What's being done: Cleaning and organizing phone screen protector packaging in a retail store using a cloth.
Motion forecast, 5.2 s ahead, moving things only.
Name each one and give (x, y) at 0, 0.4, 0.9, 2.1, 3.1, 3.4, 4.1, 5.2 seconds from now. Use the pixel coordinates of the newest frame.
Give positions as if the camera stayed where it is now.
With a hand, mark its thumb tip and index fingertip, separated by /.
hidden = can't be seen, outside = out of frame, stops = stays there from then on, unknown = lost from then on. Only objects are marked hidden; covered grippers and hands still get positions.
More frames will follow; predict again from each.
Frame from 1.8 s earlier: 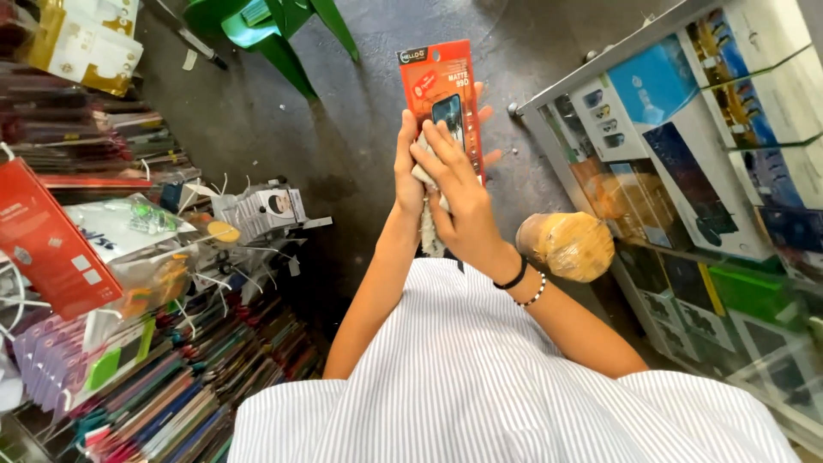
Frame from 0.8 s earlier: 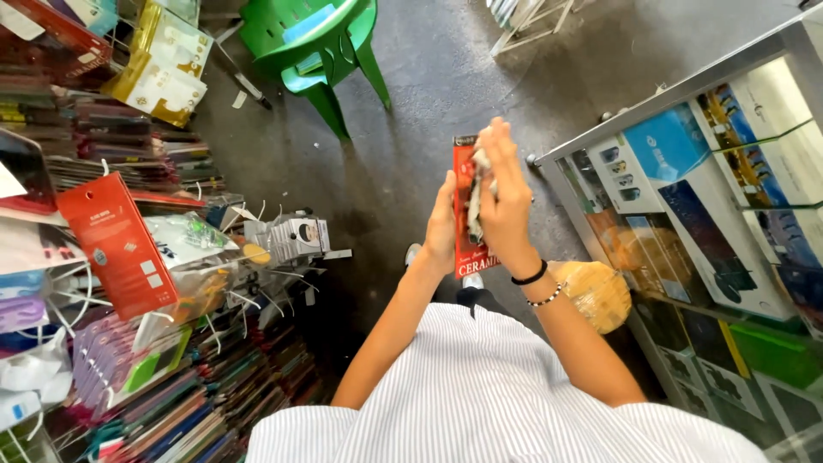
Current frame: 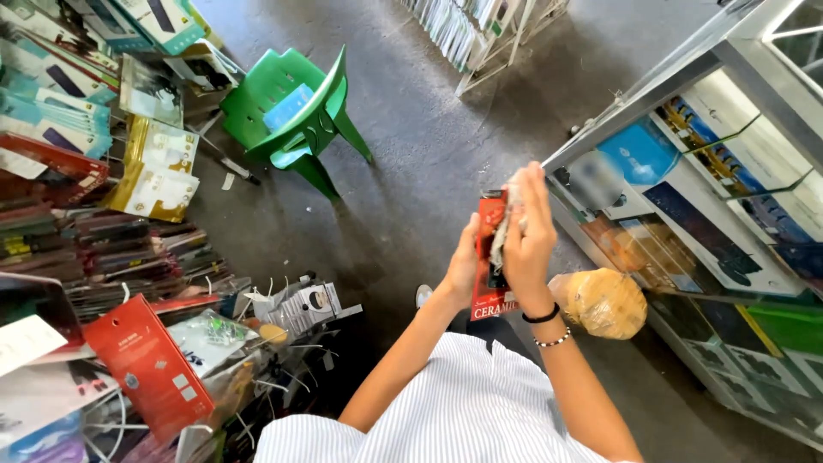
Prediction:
red screen protector package: (492, 255) (460, 247) (462, 228) (518, 243) (278, 160) (199, 122) (103, 92) outside
grey-white cleaning cloth: (503, 231) (464, 218) (457, 219) (526, 298) (259, 154) (221, 162) (160, 61) outside
left hand: (472, 214)/(514, 210) (430, 207)/(475, 201) (427, 185)/(474, 165) (479, 234)/(490, 197) (221, 156)/(241, 114) (157, 140)/(193, 95) (73, 75)/(61, 123) outside
right hand: (506, 219)/(506, 180) (466, 205)/(458, 165) (468, 190)/(462, 152) (523, 282)/(504, 261) (256, 149)/(207, 124) (220, 141)/(171, 113) (156, 63)/(121, 50) outside

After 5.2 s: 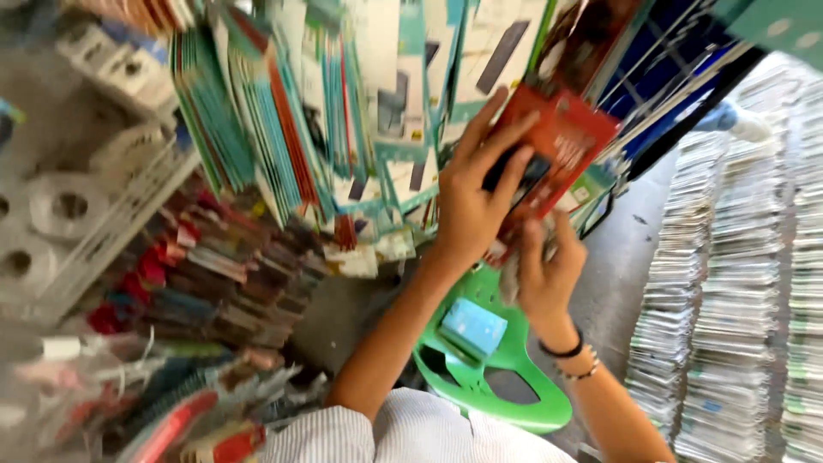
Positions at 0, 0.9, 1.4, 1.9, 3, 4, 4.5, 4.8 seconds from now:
red screen protector package: (543, 165) outside outside (587, 36) (598, 60) hidden hidden hidden
grey-white cleaning cloth: (517, 268) (596, 98) (577, 100) (578, 145) (577, 221) (388, 427) outside outside
left hand: (524, 154)/(530, 116) outside outside (556, 21)/outside (509, 202)/(505, 170) outside unknown
right hand: (529, 223)/(531, 209) (625, 16)/(605, 10) (605, 29)/(589, 19) (612, 68)/(593, 65) (577, 183)/(580, 174) outside outside outside

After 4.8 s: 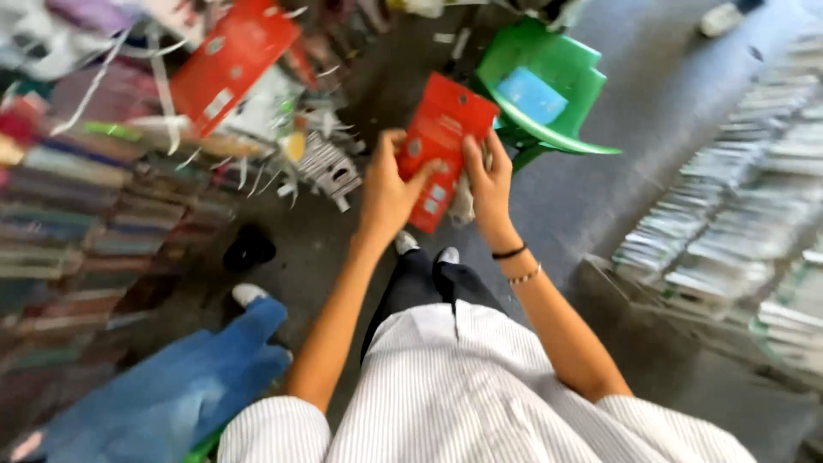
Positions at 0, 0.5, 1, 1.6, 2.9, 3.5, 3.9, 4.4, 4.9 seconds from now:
grey-white cleaning cloth: (463, 199) (541, 332) outside outside outside outside outside outside (395, 446)
red screen protector package: (442, 148) (505, 287) (425, 398) outside outside outside outside outside (453, 431)
left hand: (439, 161)/(407, 137) (488, 289)/(519, 265) (417, 363)/(451, 402) outside outside outside outside (458, 462)/outside (443, 399)/(488, 430)
right hand: (476, 137)/(474, 122) (583, 327)/(584, 310) outside/(470, 458) outside outside outside outside outside (399, 456)/(438, 454)

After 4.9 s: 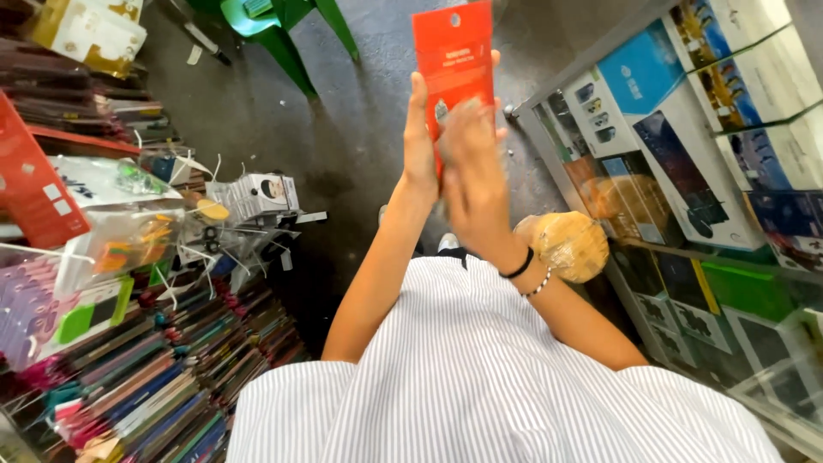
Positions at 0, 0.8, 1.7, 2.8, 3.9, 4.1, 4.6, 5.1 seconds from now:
grey-white cleaning cloth: (450, 161) (460, 185) (410, 155) (624, 132) (587, 125) (520, 122) (495, 113) (503, 93)
red screen protector package: (457, 93) (444, 79) (402, 53) (547, 88) (519, 91) (514, 84) (509, 38) (512, 49)
left hand: (408, 79)/(475, 59) (387, 54)/(456, 29) (340, 28)/outside (508, 61)/(573, 42) (477, 65)/(547, 61) (478, 62)/(534, 50) (460, 15)/(532, 2) (465, 26)/(531, 12)
right hand: (463, 162)/(469, 113) (459, 194)/(440, 154) (435, 159)/(402, 133) (639, 143)/(642, 97) (619, 113)/(623, 67) (496, 149)/(509, 99) (511, 122)/(489, 75) (495, 115)/(491, 65)

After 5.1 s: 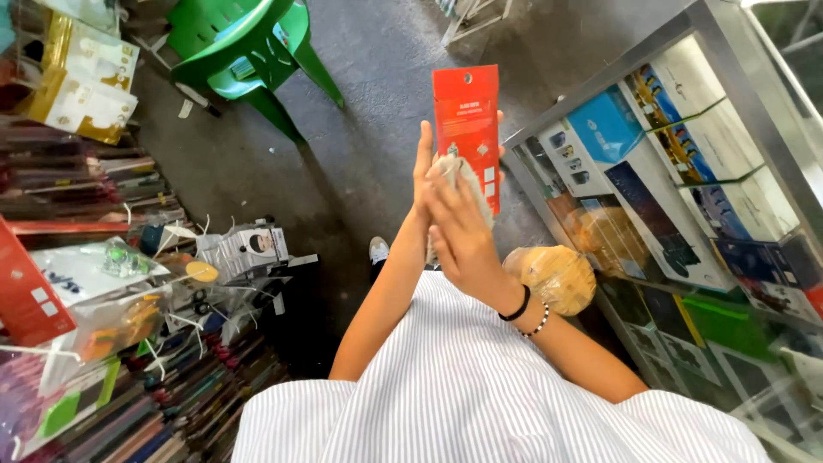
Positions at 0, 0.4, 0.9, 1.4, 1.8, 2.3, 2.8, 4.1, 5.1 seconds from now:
grey-white cleaning cloth: (458, 193) (452, 162) (484, 149) (477, 209) (470, 246) (445, 253) (403, 223) (418, 210) (434, 262)
red screen protector package: (467, 144) (463, 172) (471, 198) (475, 201) (463, 202) (454, 201) (421, 207) (368, 156) (426, 180)
left hand: (422, 126)/(482, 112) (426, 160)/(459, 135) (432, 173)/(480, 162) (439, 181)/(491, 176) (424, 189)/(476, 174) (404, 191)/(467, 177) (381, 200)/(416, 168) (316, 155)/(381, 127) (396, 191)/(441, 150)
right hand: (452, 210)/(444, 171) (447, 184)/(427, 142) (490, 146)/(490, 104) (489, 198)/(499, 155) (461, 261)/(459, 221) (443, 270)/(424, 237) (404, 220)/(390, 180) (416, 193)/(423, 155) (436, 263)/(427, 224)

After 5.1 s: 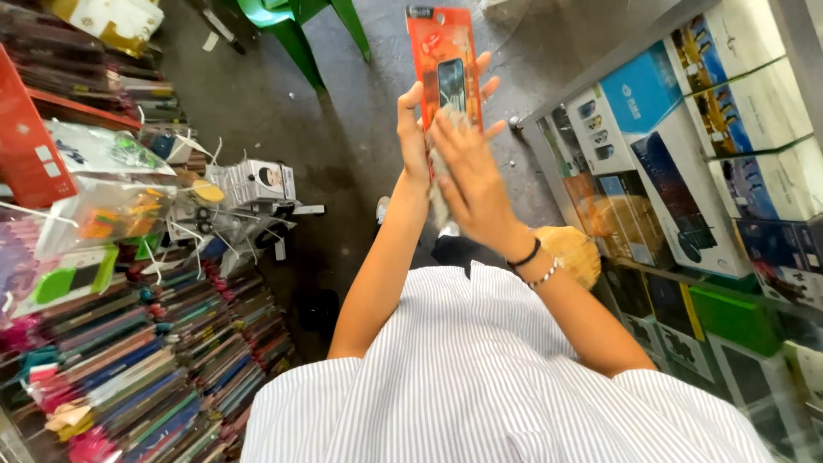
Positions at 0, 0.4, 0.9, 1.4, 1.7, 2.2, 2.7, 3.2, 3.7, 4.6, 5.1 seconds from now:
grey-white cleaning cloth: (444, 167) (499, 153) (478, 157) (398, 188) (439, 180) (421, 239) (447, 189) (476, 116) (365, 89) (378, 133) (453, 121)
red screen protector package: (446, 85) (444, 129) (403, 125) (383, 150) (398, 165) (412, 170) (459, 163) (456, 144) (403, 125) (403, 83) (468, 54)
left hand: (414, 89)/(467, 56) (412, 135)/(459, 84) (349, 110)/(419, 81) (337, 133)/(396, 107) (351, 148)/(410, 121) (364, 161)/(424, 136) (413, 146)/(480, 144) (429, 114)/(478, 112) (366, 99)/(415, 88) (360, 58)/(424, 47) (427, 41)/(492, 28)
right hand: (445, 170)/(442, 123) (496, 151)/(511, 116) (492, 157)/(495, 130) (396, 206)/(399, 170) (440, 193)/(433, 159) (430, 242)/(420, 213) (456, 192)/(450, 155) (477, 114)/(489, 70) (379, 97)/(364, 51) (387, 140)/(381, 93) (467, 124)/(466, 82)

